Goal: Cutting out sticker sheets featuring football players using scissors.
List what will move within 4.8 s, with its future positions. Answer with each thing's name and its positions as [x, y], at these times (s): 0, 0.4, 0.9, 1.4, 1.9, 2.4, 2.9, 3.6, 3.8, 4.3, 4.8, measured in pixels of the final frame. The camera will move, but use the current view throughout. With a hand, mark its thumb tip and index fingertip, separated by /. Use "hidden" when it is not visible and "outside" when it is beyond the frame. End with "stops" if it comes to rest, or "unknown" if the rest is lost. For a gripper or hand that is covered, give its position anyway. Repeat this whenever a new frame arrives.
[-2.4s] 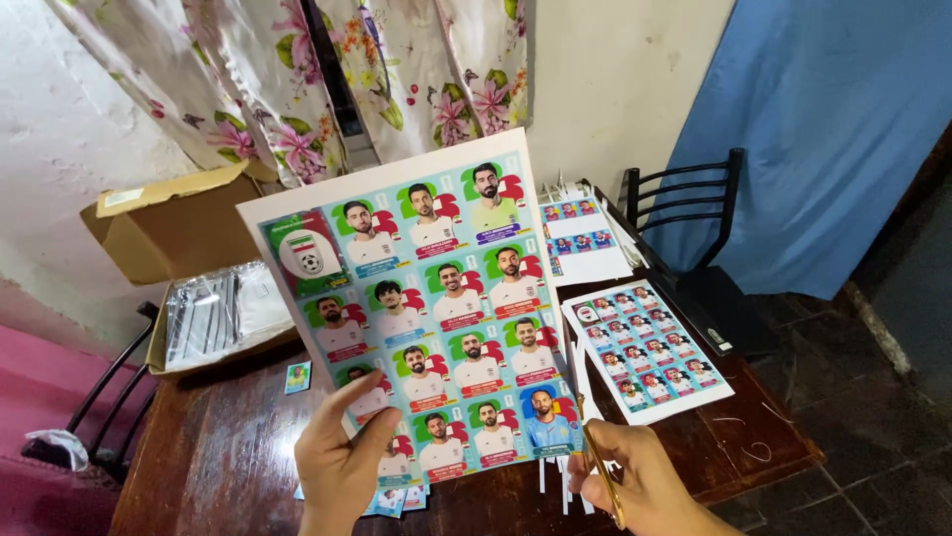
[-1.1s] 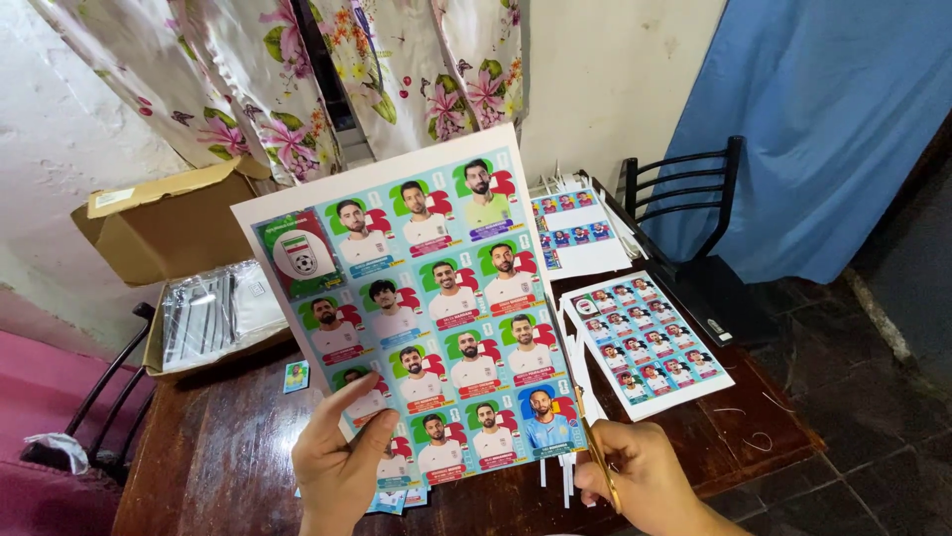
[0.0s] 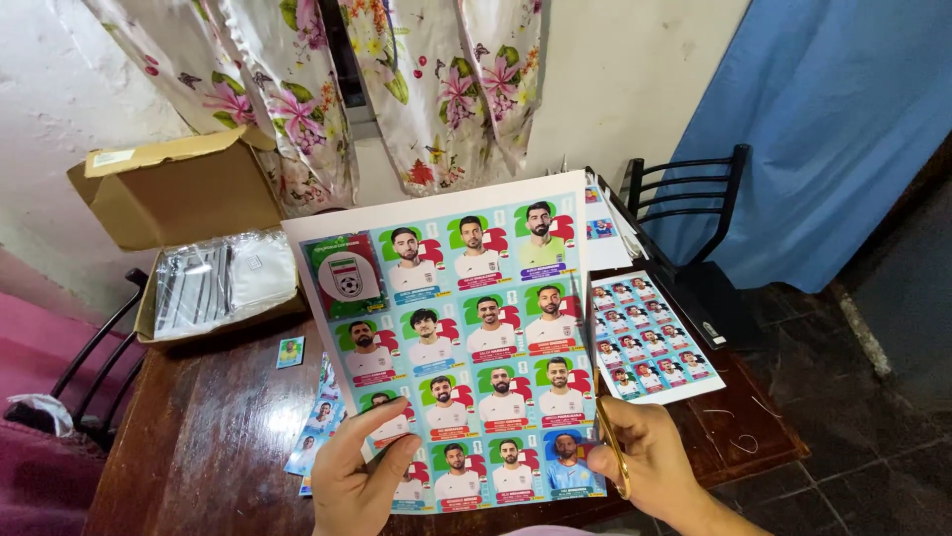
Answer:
sticker sheet of football players with green and red backgrounds: [463, 365] [459, 366] [460, 369] [465, 383] [478, 394] [480, 396] [483, 396] [502, 399] [500, 400] [460, 387] [474, 389]
gold-handled scissors: [599, 395] [598, 397] [598, 400] [596, 379] [605, 373] [606, 376] [608, 377] [593, 385] [573, 380] [608, 271] [600, 297]
left hand: [414, 443]/[399, 407] [414, 443]/[399, 408] [415, 446]/[401, 410] [415, 454]/[403, 419] [420, 467]/[411, 431] [426, 467]/[418, 432] [429, 467]/[420, 432] [458, 462]/[454, 426] [466, 456]/[462, 427] [401, 432]/[408, 400] [330, 424]/[338, 411]
right hand: [597, 456]/[571, 436] [583, 456]/[572, 433] [568, 455]/[572, 437] [593, 445]/[567, 421] [599, 432]/[568, 400] [588, 429]/[576, 405] [584, 424]/[590, 421] [574, 404]/[576, 413] [556, 398]/[567, 415] [582, 325]/[602, 297] [581, 334]/[592, 323]

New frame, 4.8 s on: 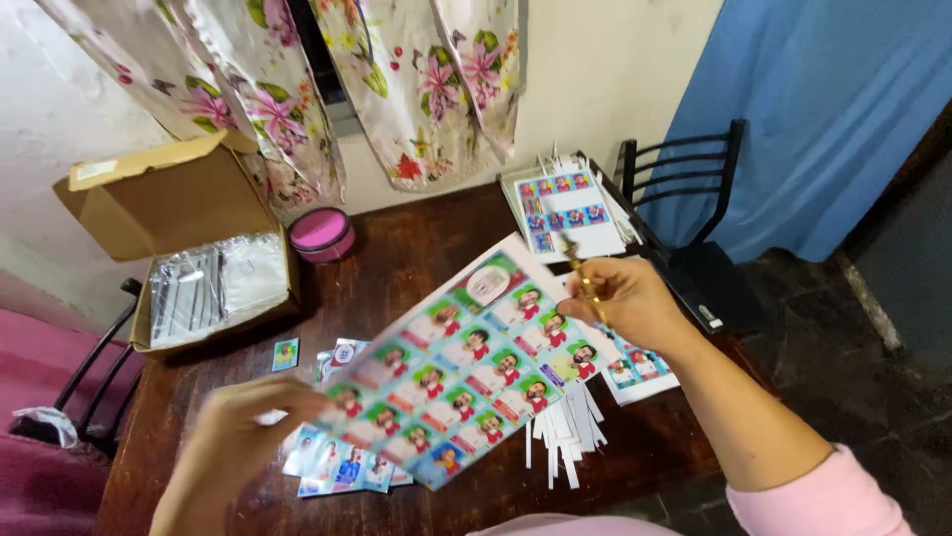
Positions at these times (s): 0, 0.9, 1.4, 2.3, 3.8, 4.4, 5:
sticker sheet of football players with green and red backgrounds: [454, 372] [366, 260] [394, 273] [398, 278] stops
gold-handled scissors: [580, 275] [584, 382] [589, 387] [600, 398] stops
left hand: [312, 412]/[319, 398] [318, 367]/[300, 339] [333, 369]/[318, 342] [336, 377]/[321, 350] [340, 381]/[325, 354] stops
right hand: [562, 313]/[572, 302] [584, 446]/[577, 431] [592, 455]/[582, 441] [605, 467]/[588, 440] [614, 478]/[589, 440] [616, 479]/[593, 446] [598, 471]/[602, 462]

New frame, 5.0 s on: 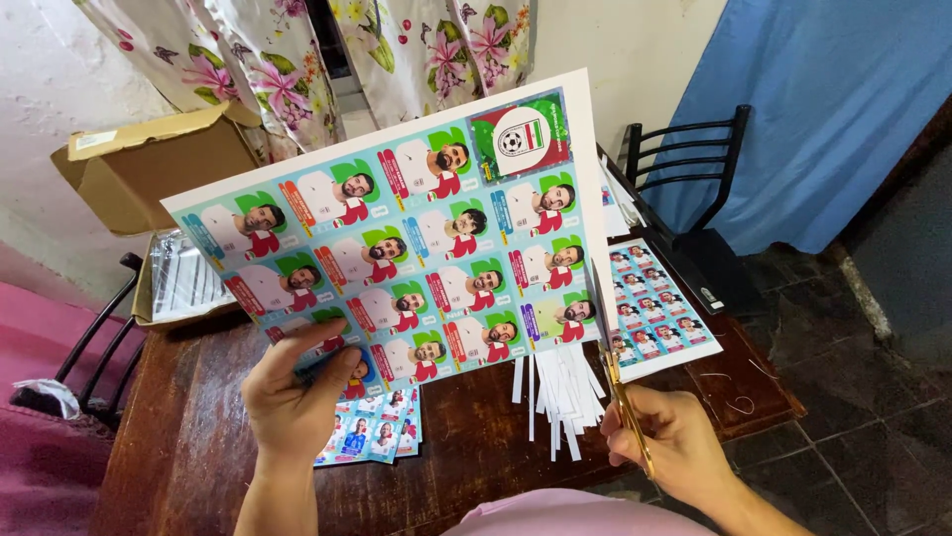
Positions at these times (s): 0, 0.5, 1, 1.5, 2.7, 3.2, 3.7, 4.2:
sticker sheet of football players with green and red backgrounds: [415, 256] [411, 257] [399, 280] [421, 314] [422, 333] [424, 333] [444, 361] [445, 366]
gold-handled scissors: [613, 369] [608, 365] [595, 364] [596, 372] [599, 385] [597, 387] [599, 353] [596, 354]
left hand: [354, 356]/[338, 328] [354, 357]/[338, 330] [344, 375]/[330, 346] [361, 407]/[352, 376] [368, 421]/[358, 397] [367, 422]/[358, 397] [377, 443]/[373, 417] [377, 446]/[373, 422]
right hand: [611, 441]/[613, 436] [598, 434]/[608, 436] [626, 436]/[604, 434] [615, 430]/[573, 419] [584, 430]/[597, 437] [581, 429]/[592, 436] [599, 409]/[572, 387] [597, 412]/[577, 395]

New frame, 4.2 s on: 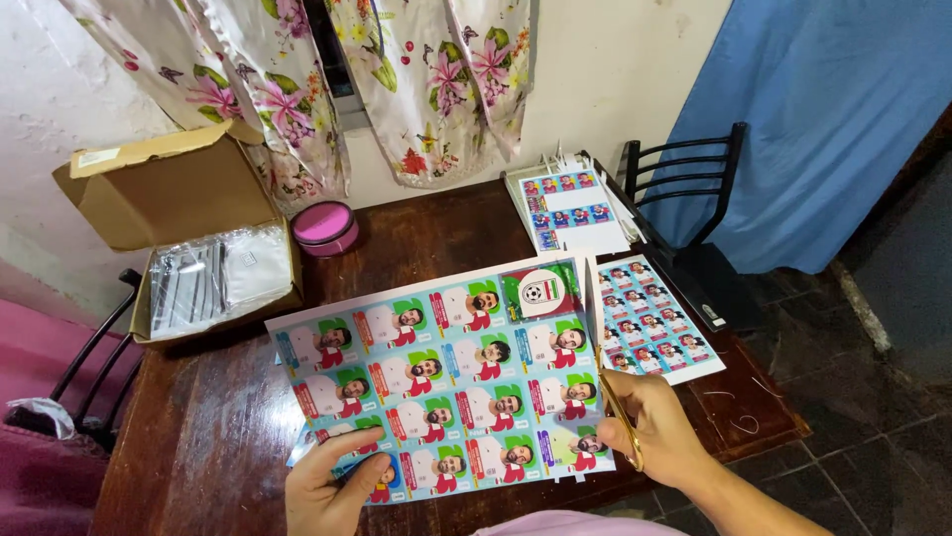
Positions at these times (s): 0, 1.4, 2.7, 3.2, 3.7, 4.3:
sticker sheet of football players with green and red backgrounds: [449, 380] [449, 381] [479, 368] [477, 330] [387, 256] [401, 260]
gold-handled scissors: [601, 369] [599, 369] [543, 303] [613, 269] [579, 392] [583, 401]
left hand: [381, 461]/[377, 436] [384, 461]/[379, 436] [366, 405]/[373, 395] [446, 423]/[437, 396] [370, 364]/[351, 337] [387, 370]/[369, 340]
right hand: [602, 427]/[581, 410] [583, 426]/[588, 418] [543, 354]/[556, 342] [576, 331]/[578, 318] [592, 465]/[583, 450] [604, 477]/[594, 464]

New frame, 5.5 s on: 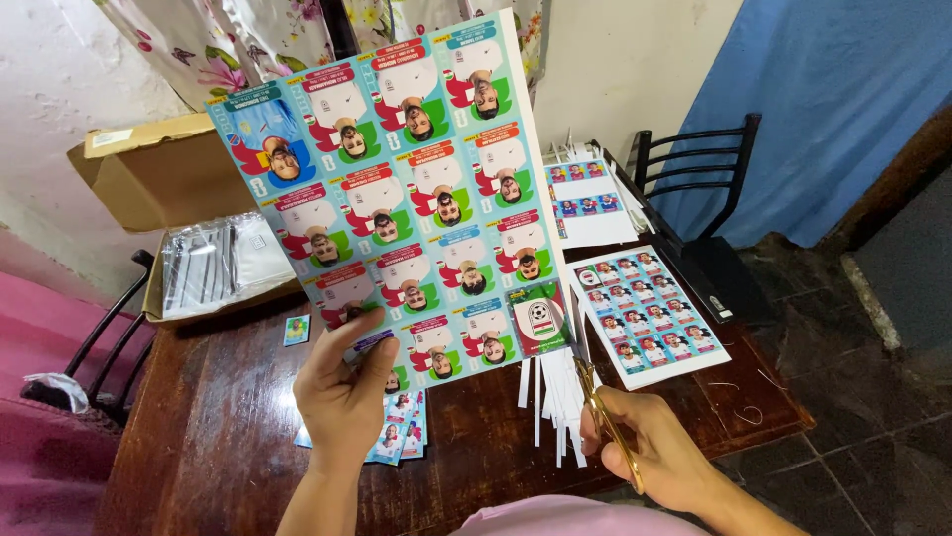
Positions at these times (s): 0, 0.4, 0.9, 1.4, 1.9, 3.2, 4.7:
sticker sheet of football players with green and red backgrounds: [411, 238] [407, 239] [405, 238] [406, 245] [409, 263] [443, 302] [465, 334]
left hand: [393, 346]/[377, 316] [391, 346]/[374, 318] [391, 347]/[374, 319] [387, 352]/[371, 322] [380, 365]/[368, 336] [408, 400]/[399, 373] [420, 424]/[415, 395]
right hand: [609, 450]/[598, 442] [598, 453]/[595, 443] [581, 445]/[589, 447] [581, 444]/[594, 452] [626, 439]/[603, 452] [575, 444]/[587, 440] [595, 426]/[561, 388]

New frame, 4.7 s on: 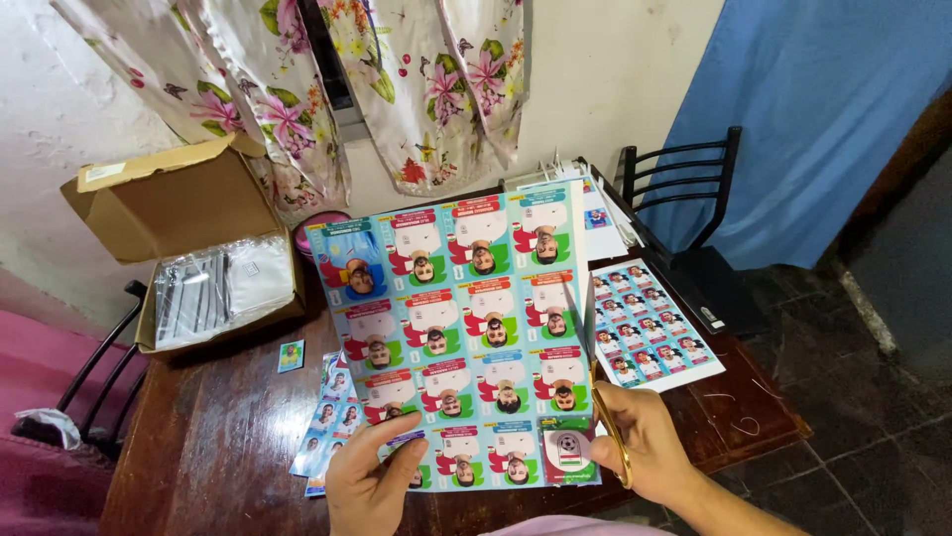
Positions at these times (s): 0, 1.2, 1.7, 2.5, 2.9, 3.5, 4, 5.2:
sticker sheet of football players with green and red backgrounds: [464, 354] [467, 352] [456, 355] [459, 374] [463, 375] [472, 376] [492, 418] [364, 392]
gold-handled scissors: [595, 387] [596, 378] [588, 387] [592, 361] [595, 362] [588, 364] [571, 388] [749, 442]
left hand: [422, 447]/[415, 419] [426, 445]/[418, 419] [422, 445]/[411, 420] [418, 450]/[411, 433] [422, 449]/[416, 432] [429, 453]/[424, 432] [464, 485]/[462, 461] [537, 441]/[538, 431]
right hand: [596, 446]/[562, 406] [574, 438]/[595, 435] [564, 434]/[593, 437] [577, 415]/[567, 397] [572, 407]/[570, 394] [563, 398]/[572, 400] [559, 411]/[569, 432] [719, 478]/[743, 491]

